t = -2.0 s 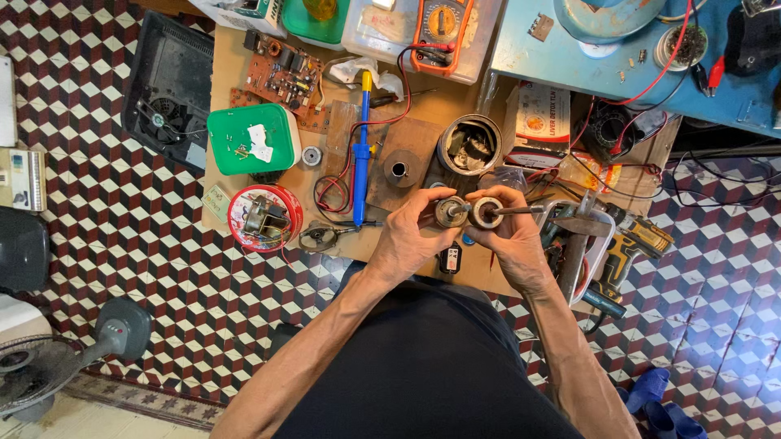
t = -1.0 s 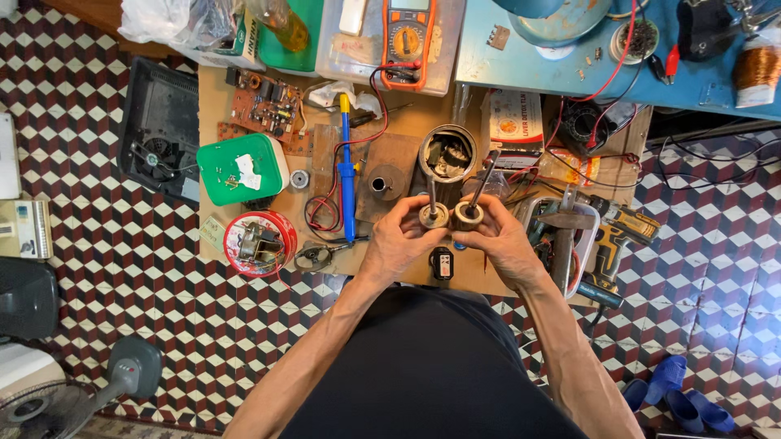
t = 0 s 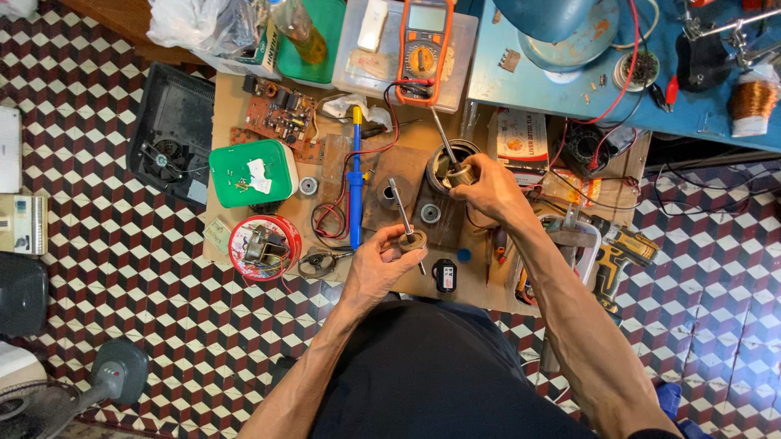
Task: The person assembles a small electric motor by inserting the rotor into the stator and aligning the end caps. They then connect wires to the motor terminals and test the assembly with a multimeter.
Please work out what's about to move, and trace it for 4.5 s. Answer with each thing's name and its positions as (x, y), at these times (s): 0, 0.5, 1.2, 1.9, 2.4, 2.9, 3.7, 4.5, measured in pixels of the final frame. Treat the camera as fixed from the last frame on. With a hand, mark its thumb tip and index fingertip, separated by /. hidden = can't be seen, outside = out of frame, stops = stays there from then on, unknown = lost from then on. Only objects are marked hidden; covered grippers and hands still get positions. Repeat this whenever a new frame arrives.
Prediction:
brass-coloured rotor with steel shaft: (412, 241) (391, 241) (403, 249) (407, 261) (404, 275) (379, 296) (358, 283) (373, 312)
dark metal motor end cap: (317, 263) (317, 263) (317, 263) (317, 263) (317, 263) (317, 263) (317, 250) (327, 288)
left hand: (420, 254)/(409, 229) (400, 253)/(388, 228) (401, 251)/(399, 241) (279, 284)/(295, 276) (273, 250)/(287, 247) (331, 275)/(333, 264) (322, 234)/(333, 237) (333, 266)/(349, 263)
right hand: (455, 194)/(469, 165) (465, 181)/(471, 136) (404, 270)/(415, 234) (409, 271)/(418, 249) (406, 286)/(414, 266) (368, 302)/(386, 290) (347, 288)/(372, 278) (362, 317)/(386, 306)

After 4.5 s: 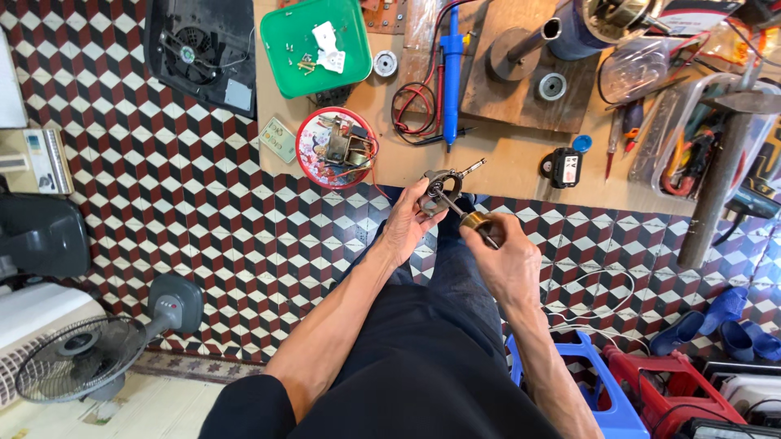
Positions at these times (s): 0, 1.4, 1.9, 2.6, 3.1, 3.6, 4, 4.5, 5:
brass-coloured rotor with steel shaft: (478, 226) (579, 107) (537, 75) (209, 232) (413, 115) outside outside outside outside
dark metal motor end cap: (439, 193) (613, 93) (537, 82) (167, 246) (472, 108) outside outside outside outside
left hand: (421, 181)/(431, 181) (524, 88)/(535, 88) (474, 76)/(505, 58) (163, 260)/(198, 206) (374, 108)/(446, 92) outside outside outside outside
right hand: (469, 230)/(491, 219) (575, 136)/(606, 75) (559, 102)/(564, 21) (448, 180)/(454, 161) (655, 183)/(652, 176) outside outside outside outside

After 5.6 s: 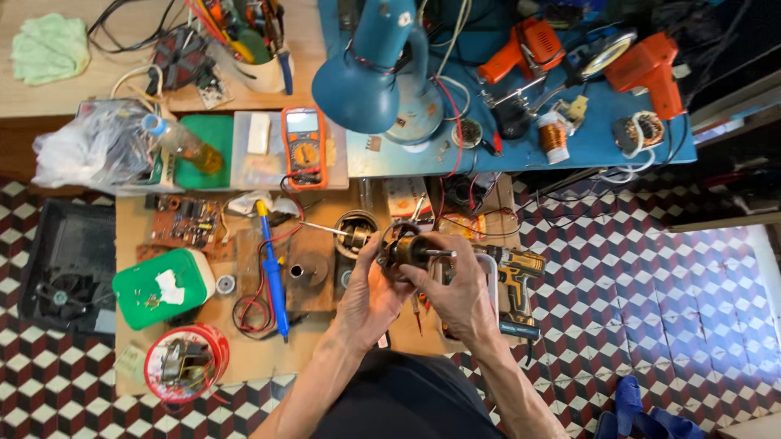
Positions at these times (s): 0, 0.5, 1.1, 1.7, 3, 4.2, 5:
brass-coloured rotor with steel shaft: (411, 250) (416, 244) (423, 262) (428, 254) (402, 246) (352, 264) (352, 273)
dark metal motor end cap: (397, 249) (408, 243) (415, 259) (422, 250) (386, 244) (346, 263) (340, 270)
stator with copper windings and white wires: (637, 132) (637, 132) (649, 133) (647, 149) (492, 269) (369, 281) (332, 275)
left hand: (372, 241)/(399, 235) (378, 229)/(418, 234) (387, 241)/(419, 243) (393, 233)/(427, 236) (355, 225)/(397, 226) (325, 229)/(366, 243) (316, 237)/(356, 251)
right hand: (404, 271)/(424, 233) (546, 227)/(553, 213) (614, 148)/(673, 137) (615, 167)/(654, 155) (467, 308)/(512, 227) (388, 307)/(380, 234) (366, 311)/(336, 240)

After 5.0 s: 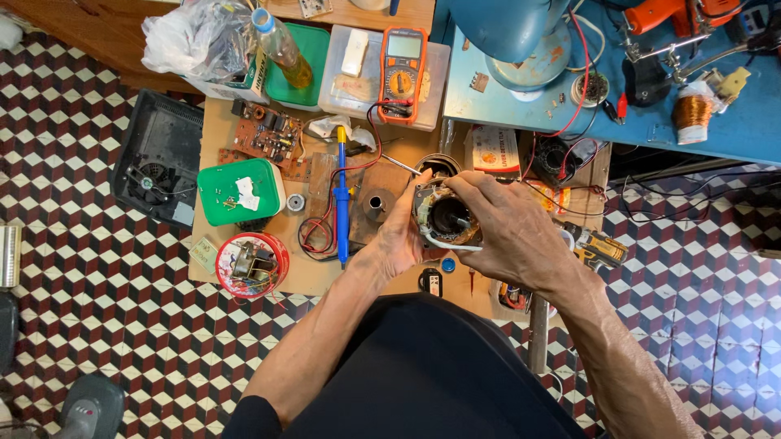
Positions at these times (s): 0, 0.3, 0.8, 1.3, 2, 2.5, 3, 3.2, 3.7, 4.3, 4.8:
brass-coloured rotor with steel shaft: (449, 216) (442, 221) (447, 217) (454, 210) (448, 202) (452, 204) (449, 216) (447, 214) (470, 219) (499, 235) (486, 236)
dark metal motor end cap: (437, 210) hidden hidden hidden hidden hidden hidden hidden (448, 217) (482, 228) (465, 228)
stator with copper windings and white wires: (449, 215) (440, 218) (445, 206) (452, 195) (448, 192) (452, 193) (449, 216) (446, 215) (466, 215) (516, 241) (502, 239)
left hand: (421, 171)/(456, 195) (420, 174)/(452, 200) (430, 177)/(457, 201) (437, 177)/(463, 198) (431, 181)/(460, 204) (429, 186)/(458, 206) (430, 206)/(459, 225) (425, 211)/(458, 226) (435, 189)/(469, 213) (464, 213)/(483, 230) (465, 222)/(469, 239)
right hand: (461, 257)/(451, 179) (438, 255)/(442, 180) (442, 238)/(452, 174) (457, 224)/(460, 166) (458, 222)/(455, 164) (456, 218)/(457, 171) (451, 227)/(460, 182) (447, 222)/(458, 176) (464, 242)/(478, 189) (482, 274)/(521, 221) (468, 276)/(505, 221)

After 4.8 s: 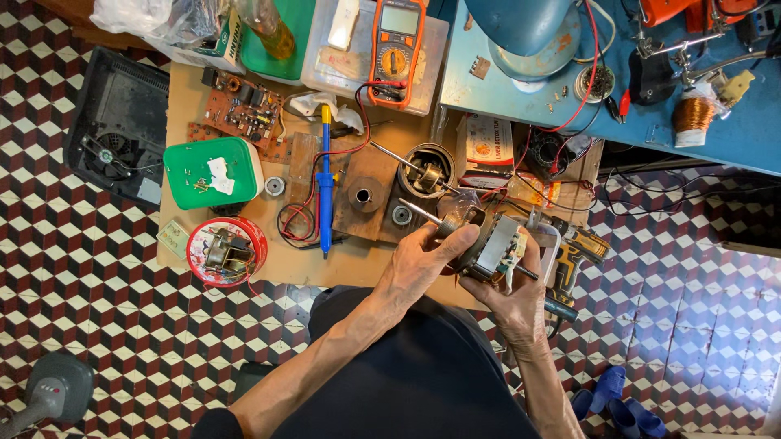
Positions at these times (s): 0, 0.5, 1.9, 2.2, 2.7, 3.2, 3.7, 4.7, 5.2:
brass-coloured rotor with steel shaft: (483, 244) (486, 239) (484, 162) (466, 146) (428, 119) (466, 142) (489, 166) (500, 180) (501, 185)
dark metal motor end cap: (463, 235) (466, 233) (457, 155) (434, 144) (406, 128) (441, 154) (450, 165) (469, 181) (473, 182)
stator with copper windings and white wires: (499, 246) (505, 237) (567, 185) (581, 205) (610, 209) (560, 201) (592, 182) (537, 187) (521, 184)
left hand: (466, 235)/(464, 243) (471, 228)/(468, 241) (448, 176)/(467, 161) (420, 155)/(445, 148) (357, 134)/(424, 118) (406, 158)/(454, 148) (427, 170)/(466, 165) (456, 188)/(476, 185) (459, 187)/(474, 190)
right hand: (462, 284)/(503, 227) (473, 276)/(495, 232) (543, 230)/(559, 172) (564, 237)/(578, 180) (593, 242)/(600, 188) (542, 235)/(547, 196) (594, 217)/(582, 188) (528, 221)/(535, 173) (507, 217)/(521, 179)

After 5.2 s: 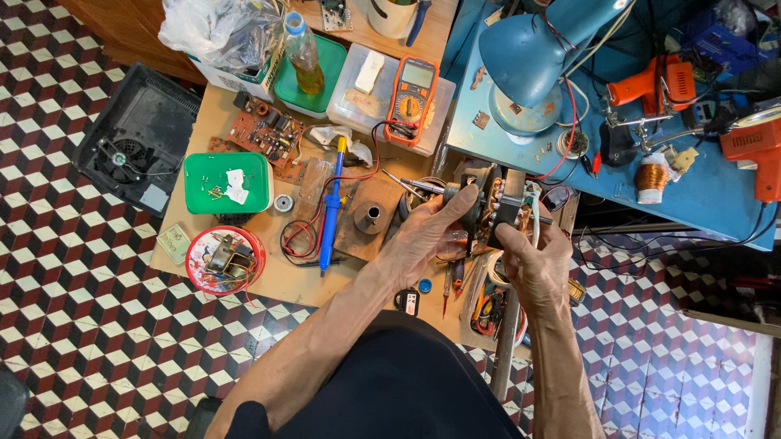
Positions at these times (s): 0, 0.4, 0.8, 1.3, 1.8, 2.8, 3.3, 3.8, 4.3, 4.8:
brass-coloured rotor with steel shaft: (495, 202) (496, 207) (494, 204) (490, 211) (501, 217) (498, 214) (498, 213) (475, 211) stops
dark metal motor end cap: (473, 200) (471, 203) (474, 201) (473, 207) (481, 212) (476, 209) (478, 208) (457, 207) stops
stator with copper windings and white wires: (510, 207) (507, 209) (499, 204) (499, 210) (510, 215) (506, 211) (509, 212) (483, 214) stops
left hand: (466, 197)/(472, 211) (464, 197)/(471, 210) (466, 197)/(474, 216) (469, 202)/(476, 218) (479, 223)/(481, 230) (476, 215)/(473, 226) (482, 215)/(471, 234) (471, 198)/(467, 222) (470, 204)/(471, 212) (465, 206)/(471, 216)
right hand: (500, 229)/(508, 207) (494, 233)/(515, 193) (485, 229)/(506, 190) (487, 232)/(497, 203) (494, 251)/(503, 229) (490, 243)/(503, 247) (492, 244)/(505, 256) (485, 219)/(495, 236) (490, 213)/(482, 225) (488, 210)/(478, 220)

